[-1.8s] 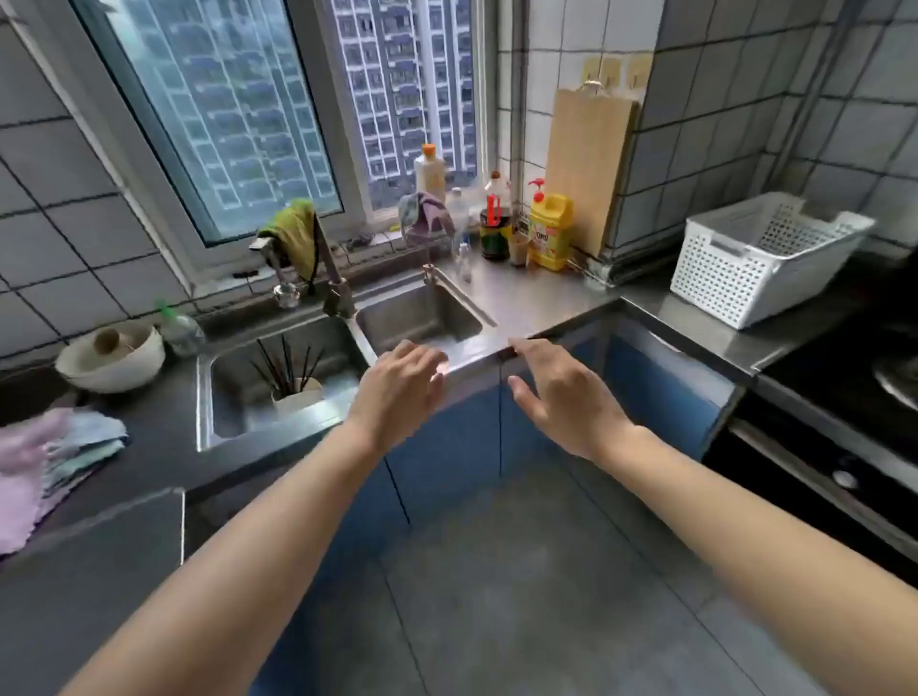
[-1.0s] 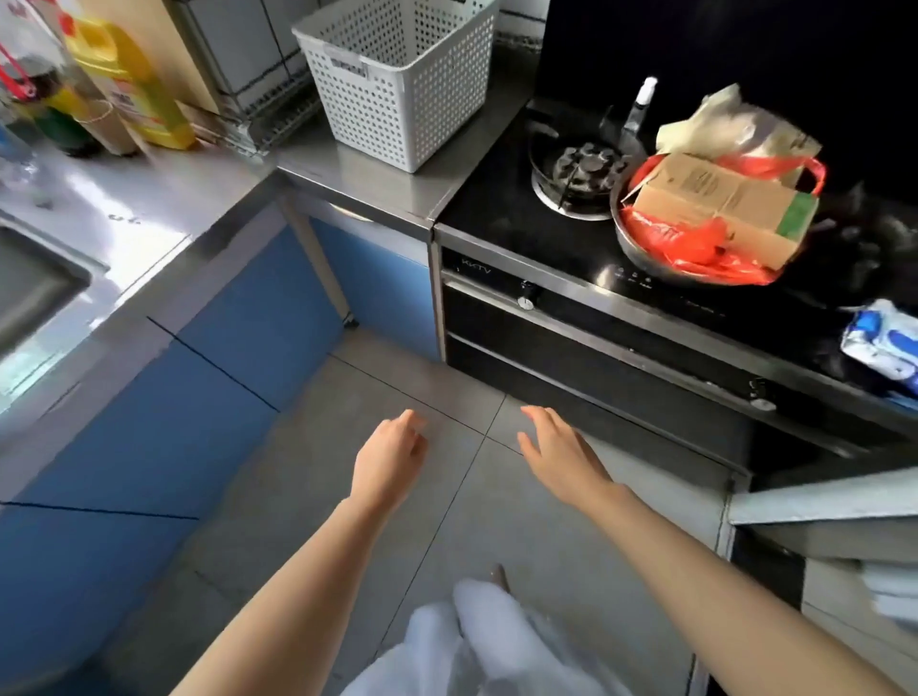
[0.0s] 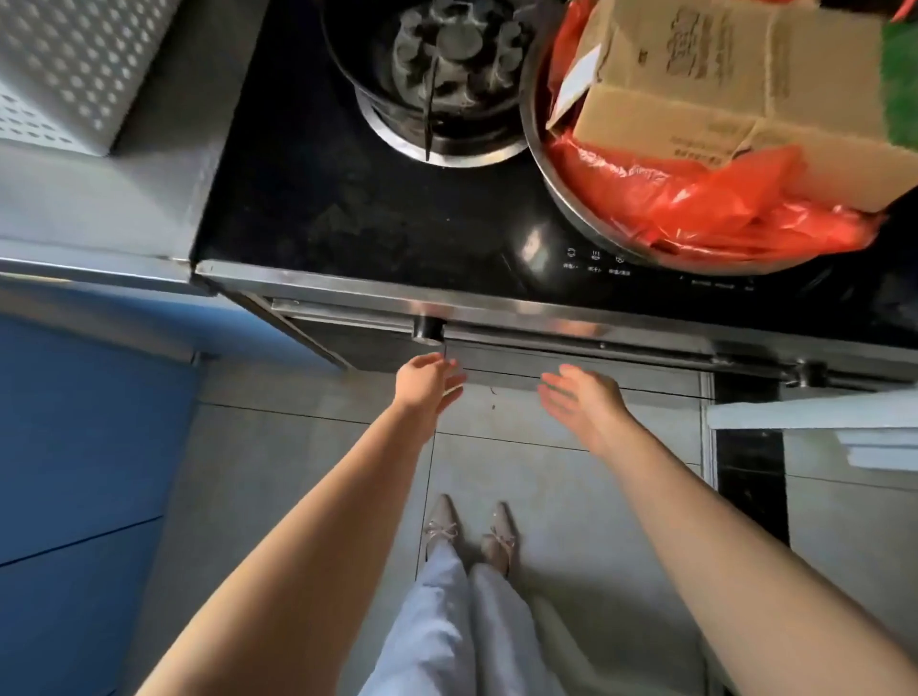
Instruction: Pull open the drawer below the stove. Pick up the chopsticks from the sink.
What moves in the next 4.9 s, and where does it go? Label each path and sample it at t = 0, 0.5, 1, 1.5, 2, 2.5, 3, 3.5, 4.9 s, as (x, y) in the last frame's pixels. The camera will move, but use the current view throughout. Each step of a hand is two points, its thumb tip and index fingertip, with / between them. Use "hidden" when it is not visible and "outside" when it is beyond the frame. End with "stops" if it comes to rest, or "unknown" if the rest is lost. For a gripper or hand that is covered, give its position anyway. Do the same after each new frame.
steel drawer with black front: (574, 356) (562, 348) (567, 359) (566, 378) (567, 401) (566, 405) (565, 410) (565, 410) hidden
left hand: (451, 369)/(446, 356) (465, 351)/(457, 338) (460, 346)/(457, 354) (454, 397)/(451, 400) (449, 446)/(443, 450) (445, 453)/(448, 453) (423, 462)/(430, 456) (336, 644)/(347, 616) unknown
right hand: (559, 374)/(554, 372) (566, 345)/(560, 337) (564, 355)/(558, 355) (561, 407)/(559, 407) (559, 459)/(556, 460) (561, 471)/(557, 471) (574, 471)/(563, 472) (449, 572)/(439, 550) outside

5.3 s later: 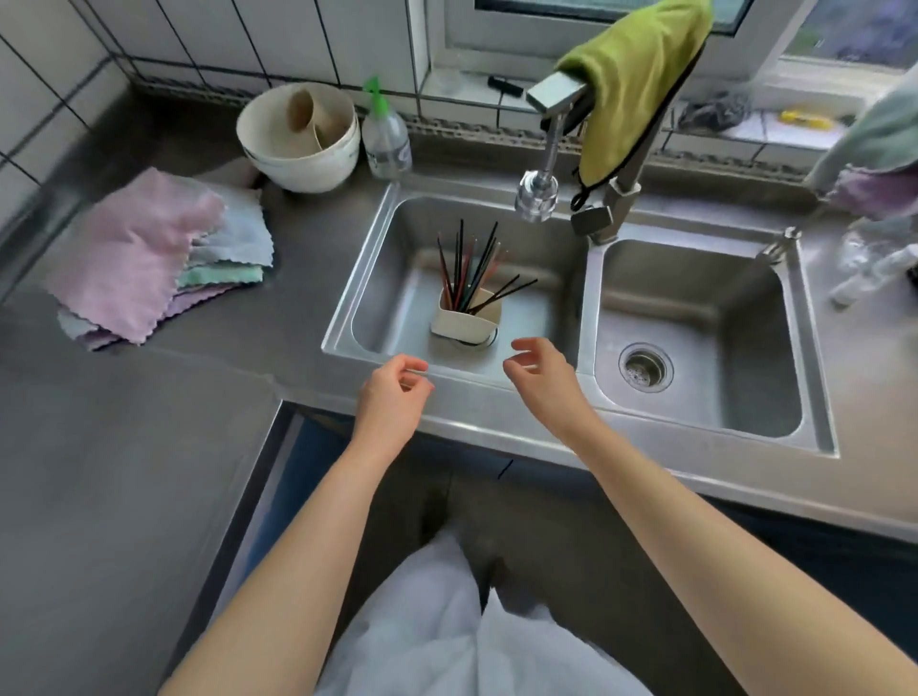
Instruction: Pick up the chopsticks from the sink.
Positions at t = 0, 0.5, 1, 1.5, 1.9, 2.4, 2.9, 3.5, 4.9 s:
bunch of red and green chopsticks: (455, 276) (455, 276) (455, 276) (460, 271) (457, 270) (443, 239) (413, 220) (415, 258) outside
bunch of black, blue and tan chopsticks: (483, 284) (483, 284) (483, 284) (478, 282) (482, 282) (471, 267) (464, 234) (488, 278) outside
left hand: (423, 379)/(428, 367) (421, 286)/(417, 270) (451, 278)/(447, 248) (471, 273)/(472, 265) (468, 271)/(469, 271) (451, 227)/(453, 239) (414, 188)/(418, 211) (431, 225)/(426, 257) outside
right hand: (511, 357)/(514, 341) (488, 296)/(536, 309) (466, 265)/(503, 259) (470, 267)/(467, 265) (478, 264)/(473, 268) (468, 232)/(458, 259) (457, 195)/(457, 226) (489, 226)/(477, 264) outside

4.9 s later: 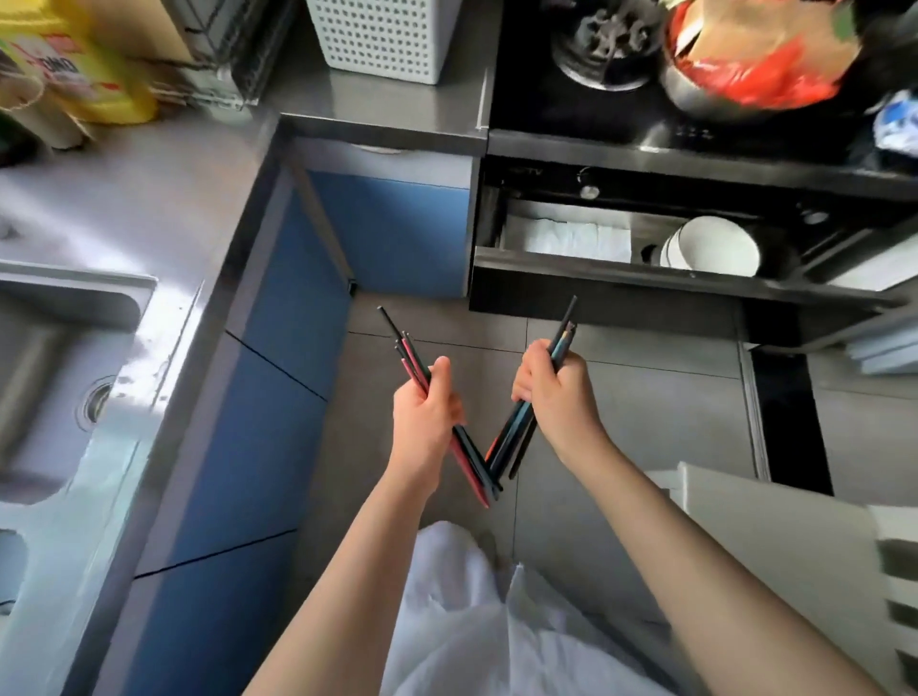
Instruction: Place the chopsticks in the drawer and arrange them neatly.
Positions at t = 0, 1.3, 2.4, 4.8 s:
bunch of red and green chopsticks: (445, 416) (592, 201) (576, 265) (564, 280)
bunch of black, blue and tan chopsticks: (531, 402) (683, 123) (592, 232) (599, 269)
left hand: (447, 362)/(434, 396) (567, 169)/(575, 176) (547, 248)/(560, 248) (548, 275)/(550, 271)
right hand: (535, 342)/(544, 377) (666, 98)/(688, 108) (582, 234)/(595, 234) (564, 266)/(575, 263)

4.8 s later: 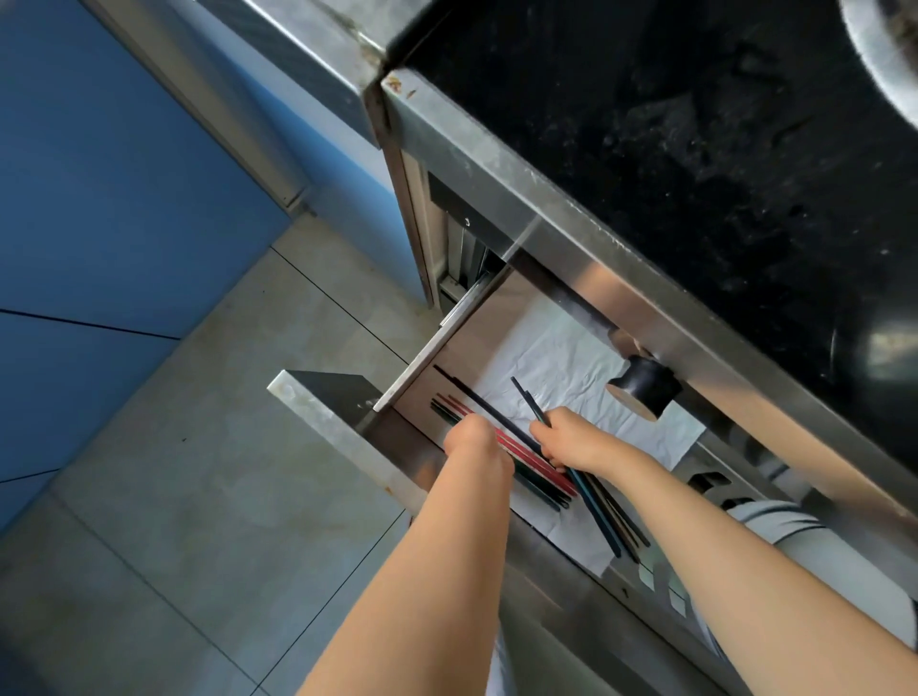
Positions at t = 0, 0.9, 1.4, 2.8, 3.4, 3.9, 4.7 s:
bunch of red and green chopsticks: (509, 452) (513, 467) (513, 467) (457, 432) stops
bunch of black, blue and tan chopsticks: (581, 481) (567, 454) (530, 437) (511, 419) (505, 412) stops
left hand: (484, 427)/(491, 424) (508, 472)/(497, 472) (486, 483)/(479, 493) (481, 483)/(462, 507) stops
right hand: (532, 423)/(545, 441) (515, 401)/(524, 419) (473, 413)/(485, 405) (483, 460)/(470, 413) (494, 466)/(480, 422) (499, 479)/(482, 431) (485, 475)/(466, 435)

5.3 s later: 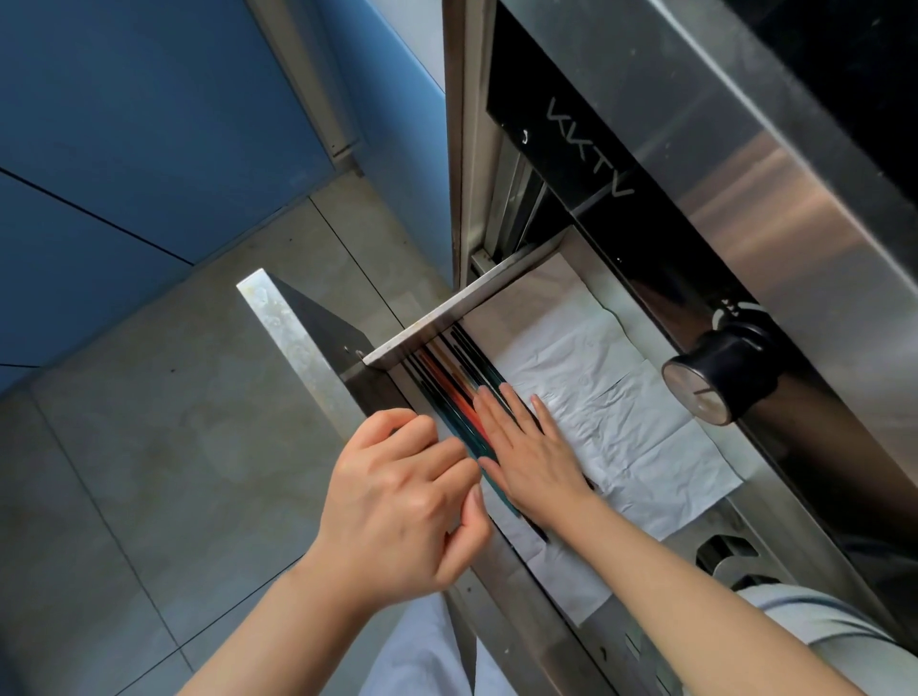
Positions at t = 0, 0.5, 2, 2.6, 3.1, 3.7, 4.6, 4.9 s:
bunch of red and green chopsticks: (459, 416) (463, 421) (477, 423) (489, 437) (479, 459) stops
bunch of black, blue and tan chopsticks: (495, 390) (491, 388) (513, 410) (502, 396) (520, 420) (518, 421) (509, 412) (508, 412)
right hand: (484, 456)/(487, 397) (480, 465)/(495, 399) (489, 489)/(477, 438) (508, 474)/(514, 420) (551, 415)/(546, 413) (554, 423)/(573, 438) (487, 505)/(513, 517) (480, 485)/(500, 509)

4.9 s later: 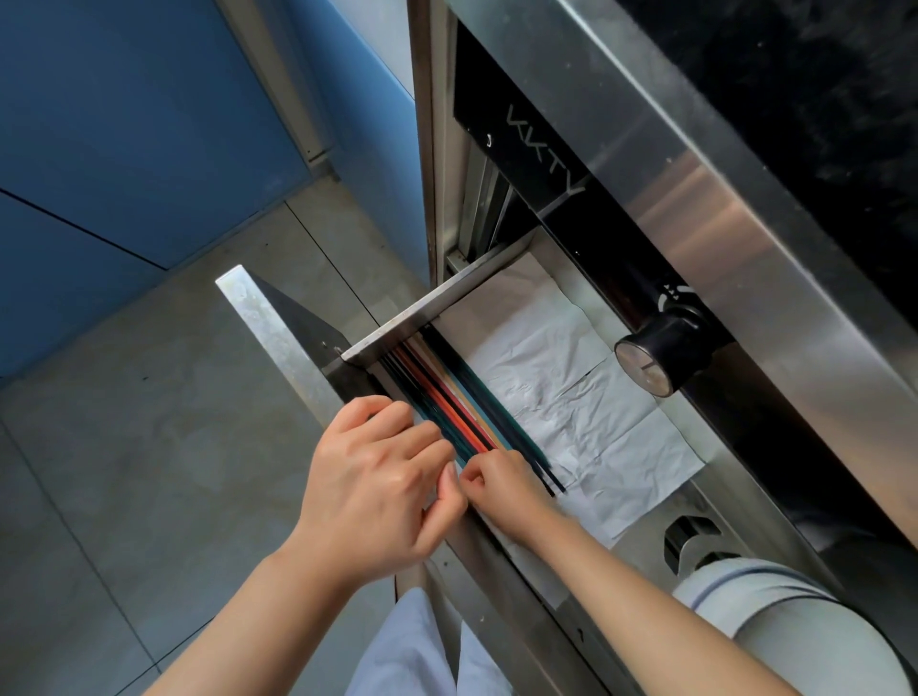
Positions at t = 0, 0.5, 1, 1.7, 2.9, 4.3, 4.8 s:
right hand: (458, 476)/(477, 497) (547, 476)/(547, 477) (549, 493)/(555, 494) (511, 530)/(515, 535) (485, 498)/(495, 505) (513, 516)/(514, 521) (510, 525)/(515, 534)

